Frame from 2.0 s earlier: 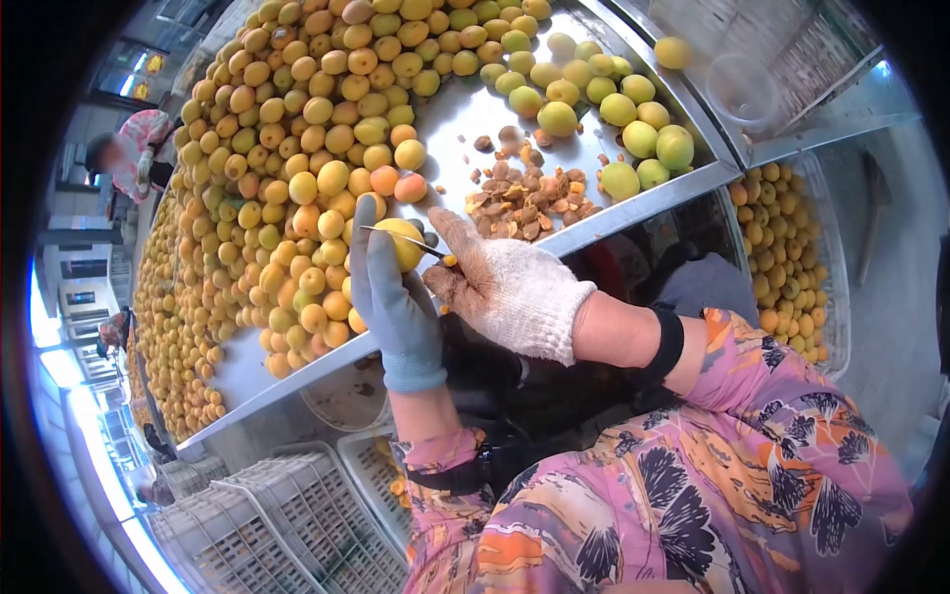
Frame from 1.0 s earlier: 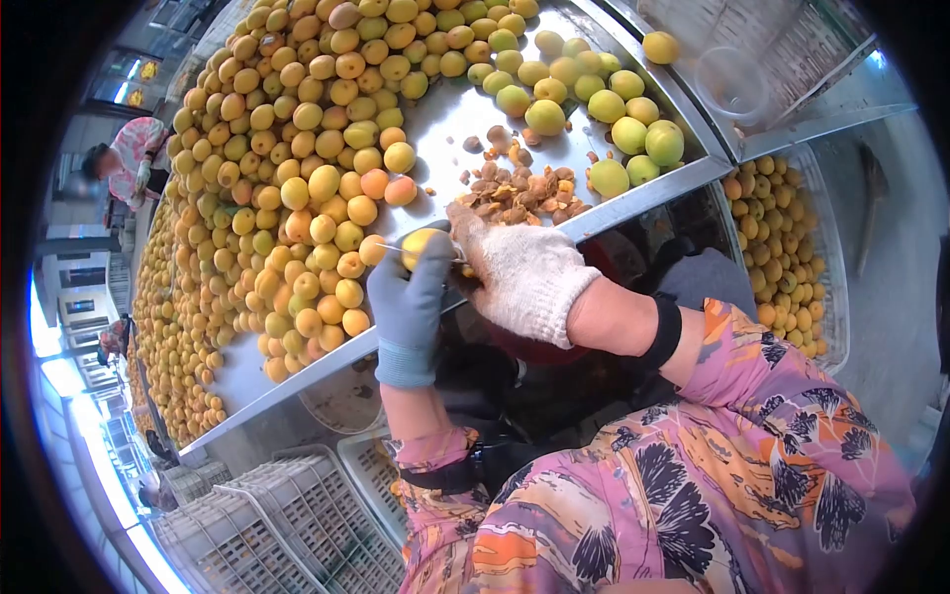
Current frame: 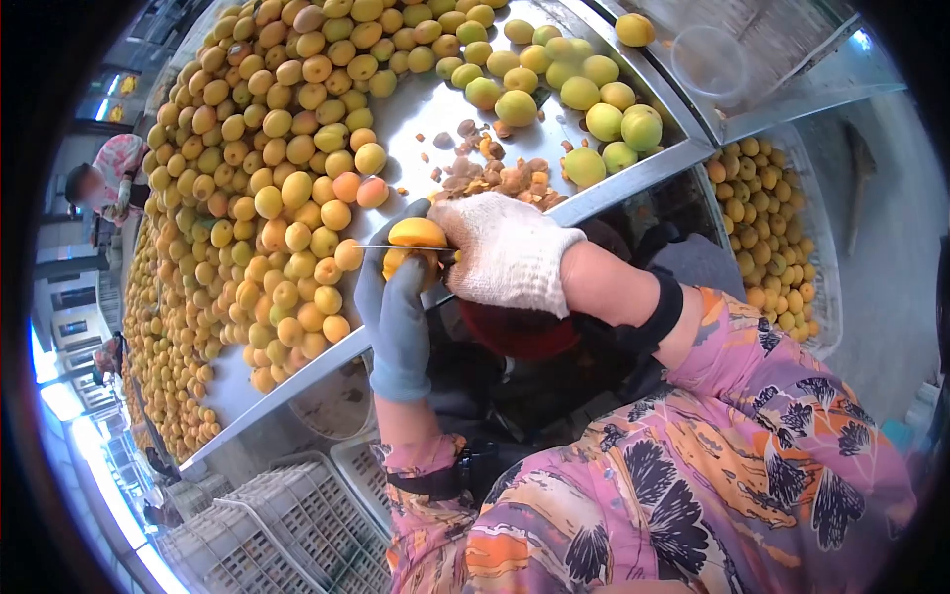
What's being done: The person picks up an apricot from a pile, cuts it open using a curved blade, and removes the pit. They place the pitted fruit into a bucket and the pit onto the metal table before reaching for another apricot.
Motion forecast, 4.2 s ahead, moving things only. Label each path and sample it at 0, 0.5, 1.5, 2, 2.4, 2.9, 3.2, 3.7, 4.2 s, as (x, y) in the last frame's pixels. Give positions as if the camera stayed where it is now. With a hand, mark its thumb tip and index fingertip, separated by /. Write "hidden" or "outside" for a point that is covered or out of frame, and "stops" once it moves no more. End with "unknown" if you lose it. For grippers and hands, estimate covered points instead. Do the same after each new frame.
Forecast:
curved knife with red handle and scoop end: (427, 248) (437, 232) (529, 191) (562, 142) (520, 79) (520, 228) (499, 248) (423, 192) (461, 146)
yellow apricot: (414, 245) (412, 235) (487, 279) (506, 284) (509, 315) (517, 309) (514, 319) (417, 261) (425, 268)
left hand: (416, 263)/(413, 220) (401, 256)/(409, 224) (444, 229)/(504, 234) (471, 228)/(515, 243) (505, 264)/(511, 240) (481, 235)/(538, 266) (457, 239)/(536, 292) (347, 234)/(426, 208) (361, 231)/(424, 221)
right hand: (458, 269)/(440, 246) (427, 267)/(397, 214) (570, 50)/(496, 65) (568, 63)/(502, 84) (528, 135)/(475, 130) (540, 55)/(491, 104) (518, 76)/(489, 115) (414, 195)/(408, 184) (423, 179)/(438, 188)

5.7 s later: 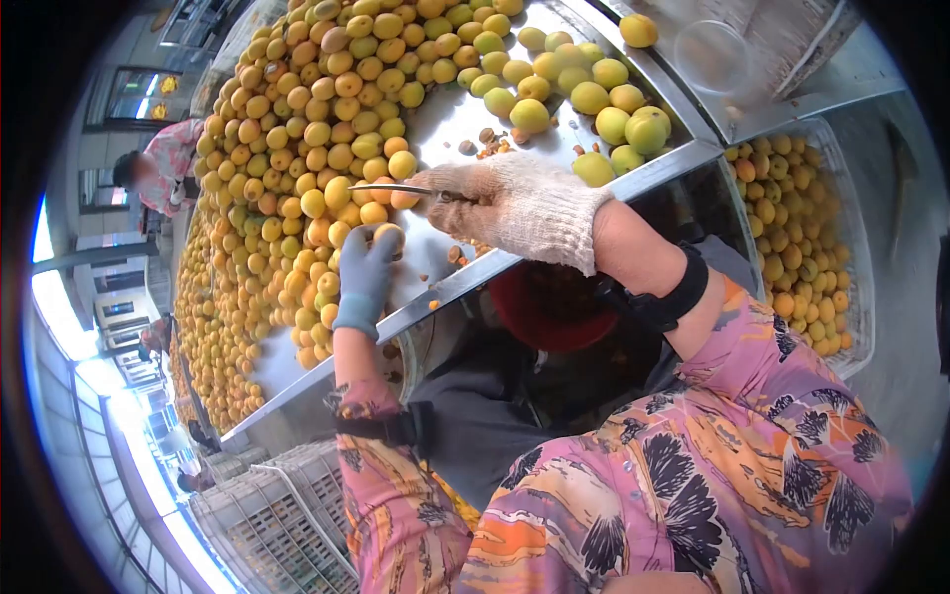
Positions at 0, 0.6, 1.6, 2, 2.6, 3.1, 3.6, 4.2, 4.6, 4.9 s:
curved knife with red handle and scoop end: (423, 192) (432, 205) (433, 220) (431, 231) (426, 240) (418, 253) (415, 232) (414, 248) (424, 235) (425, 250)
yellow apricot: (387, 238) (425, 232) (419, 250) (417, 259) (388, 250) (391, 252) (399, 232) (396, 239) (413, 229) (400, 239)
left hand: (389, 240)/(385, 229) (393, 223)/(419, 202) (400, 245)/(407, 229) (403, 245)/(411, 242) (343, 247)/(394, 219) (341, 256)/(393, 220) (369, 237)/(382, 192) (374, 238)/(395, 206) (434, 242)/(417, 211) (372, 235)/(398, 206)
right hand: (435, 218)/(424, 195) (452, 244)/(442, 178) (452, 258)/(443, 210) (450, 273)/(442, 242) (419, 267)/(447, 199) (418, 277)/(437, 220) (427, 257)/(434, 206) (426, 265)/(435, 210) (436, 255)/(445, 197) (441, 267)/(437, 204)

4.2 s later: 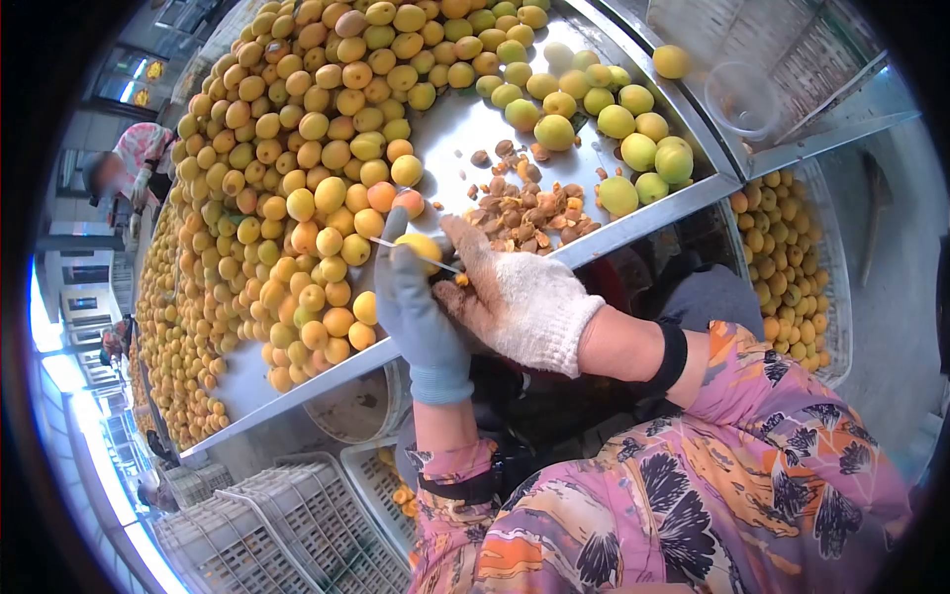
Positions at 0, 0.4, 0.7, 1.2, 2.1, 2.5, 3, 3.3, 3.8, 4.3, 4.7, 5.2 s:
curved knife with red handle and scoop end: (436, 264) (449, 250) (449, 268) (441, 266) (482, 273) (473, 255) (540, 254) (501, 214) (503, 195) (578, 226) (653, 99) (642, 88)
yellow apricot: (419, 252) (438, 242) (419, 253) (459, 257) (485, 267) (465, 260) (457, 249) (450, 233) (483, 276) (504, 282) (526, 285) (541, 289)
left hand: (396, 250)/(414, 214) (464, 259)/(439, 223) (389, 246)/(416, 215) (483, 252)/(464, 225) (488, 271)/(476, 224) (466, 273)/(469, 254) (446, 253)/(452, 225) (464, 252)/(454, 217) (489, 272)/(472, 231) (517, 268)/(510, 232) (536, 289)/(516, 236) (547, 276)/(520, 233)
right hand: (451, 285)/(461, 223) (464, 274)/(473, 210) (468, 288)/(464, 217) (491, 290)/(486, 244) (512, 293)/(505, 279) (502, 308)/(506, 290) (475, 213)/(489, 244) (462, 242)/(476, 273) (477, 226)/(486, 227) (567, 99)/(541, 121) (602, 85)/(571, 102) (599, 102)/(568, 121)

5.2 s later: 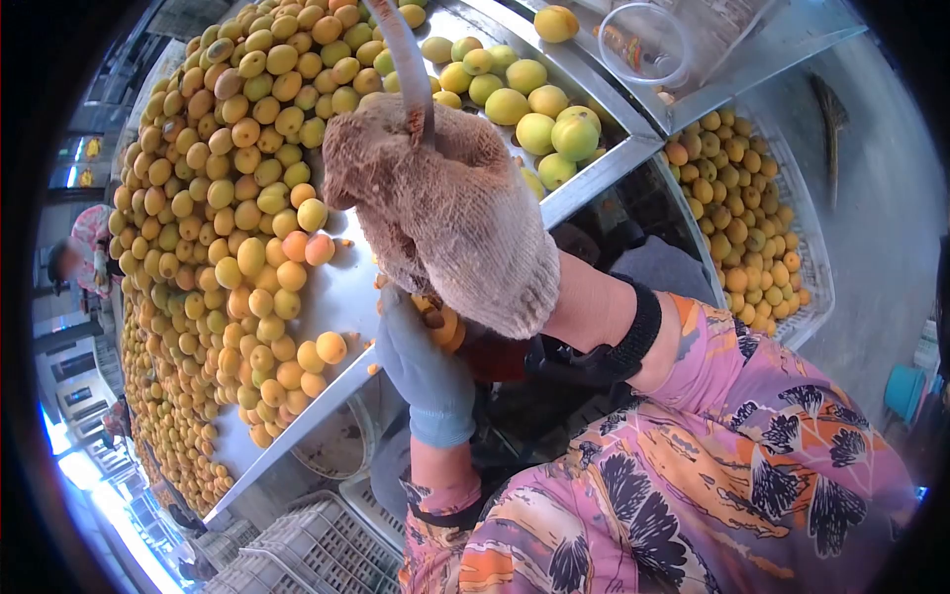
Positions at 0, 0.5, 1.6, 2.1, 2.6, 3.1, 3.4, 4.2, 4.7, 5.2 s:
curved knife with red handle and scoop end: (416, 97) (422, 307) (359, 252) (362, 287) (368, 242) (343, 249) (341, 274) (323, 321) (326, 313) (324, 352)
yellow apricot: (439, 319) (439, 354) (389, 329) (372, 326) hidden hidden hidden hidden hidden hidden
yellow-orange apricot: (273, 392) (273, 392) (273, 392) (273, 392) (273, 392) (273, 392) (271, 391) (324, 349) (332, 343) (314, 384)
left hand: (446, 302)/(403, 268) (414, 302)/(445, 284) (326, 298)/(378, 269) (312, 299)/(363, 259) (301, 435)/(309, 441) (262, 429)/(252, 422) (271, 386)/(254, 380) (298, 351)/(317, 314) (305, 341)/(329, 306) (286, 385)/(306, 350)
right hand: (350, 150)/(337, 182) (385, 116)/(374, 186) (350, 285)/(359, 269) (361, 304)/(353, 289) (373, 270)/(354, 233) (375, 277)/(369, 247) (349, 297)/(326, 267) (366, 354)/(323, 266) (359, 344)/(342, 268) (349, 376)/(330, 320)

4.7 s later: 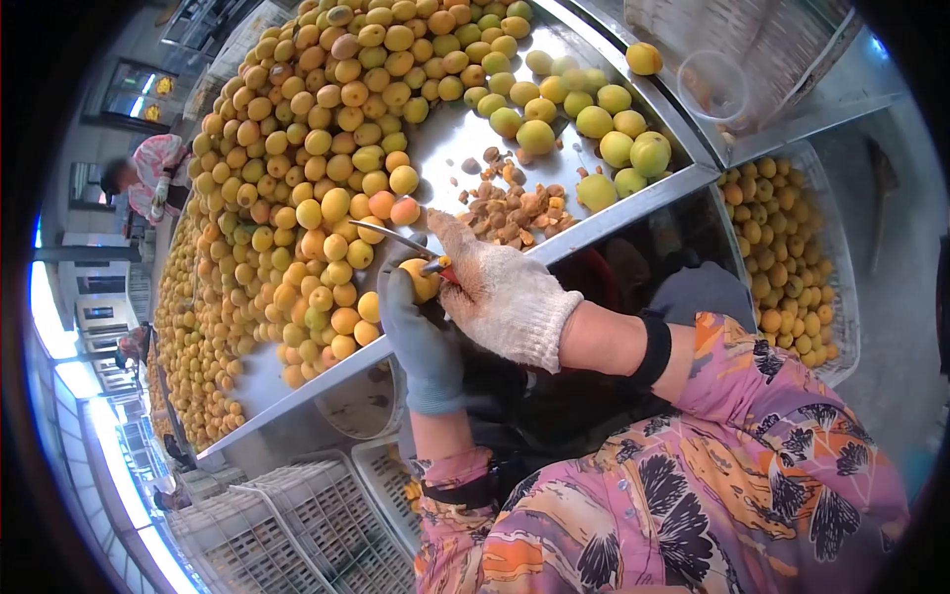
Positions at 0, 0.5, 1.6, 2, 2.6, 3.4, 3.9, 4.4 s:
curved knife with red handle and scoop end: (423, 251) (407, 289) (383, 295) (381, 305) (376, 304) (379, 290) (392, 297) (398, 304)
yellow-orange apricot: (420, 279) (386, 313) (346, 301) (336, 313) (333, 304) (359, 289) (375, 290) (367, 297)
left hand: (394, 273)/(421, 250) (365, 306)/(389, 284) (320, 305)/(347, 260) (311, 312)/(343, 271) (326, 302)/(343, 264) (329, 292)/(372, 258) (368, 281)/(390, 262) (367, 292)/(387, 259)
right hand: (447, 285)/(446, 218) (425, 315)/(421, 261) (391, 322)/(399, 250) (393, 335)/(399, 270) (385, 328)/(396, 271) (393, 315)/(394, 253) (416, 311)/(410, 259) (425, 315)/(424, 283)

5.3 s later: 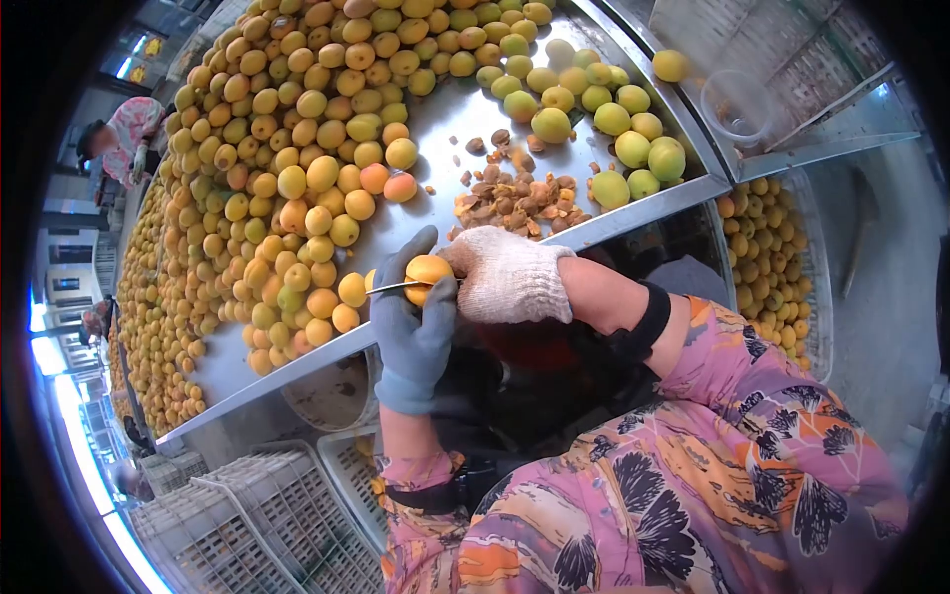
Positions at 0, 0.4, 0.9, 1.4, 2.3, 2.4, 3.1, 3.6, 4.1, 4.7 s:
curved knife with red handle and scoop end: (419, 282) (424, 274) (448, 193) (430, 254) (578, 89) (568, 96) (492, 260) (409, 266) (446, 179) (434, 173)
yellow-orange apricot: (427, 278) (422, 274) (420, 262) (400, 268) (486, 289) (487, 294) (464, 301) (397, 271) hidden hidden
left hand: (444, 285)/(427, 237) (424, 294)/(420, 246) (435, 281)/(415, 251) (368, 262)/(398, 234) (472, 267)/(468, 256) (477, 270)/(469, 258) (486, 287)/(446, 245) (417, 252)/(377, 229) (316, 406)/(308, 416) (381, 297)/(380, 260)
right hand: (452, 301)/(442, 294) (457, 322)/(452, 305) (423, 236)/(434, 231) (399, 282)/(422, 299) (526, 94)/(486, 125) (517, 106)/(477, 132) (511, 103)/(495, 136) (420, 278)/(406, 261) (471, 214)/(464, 186) (478, 214)/(473, 188)

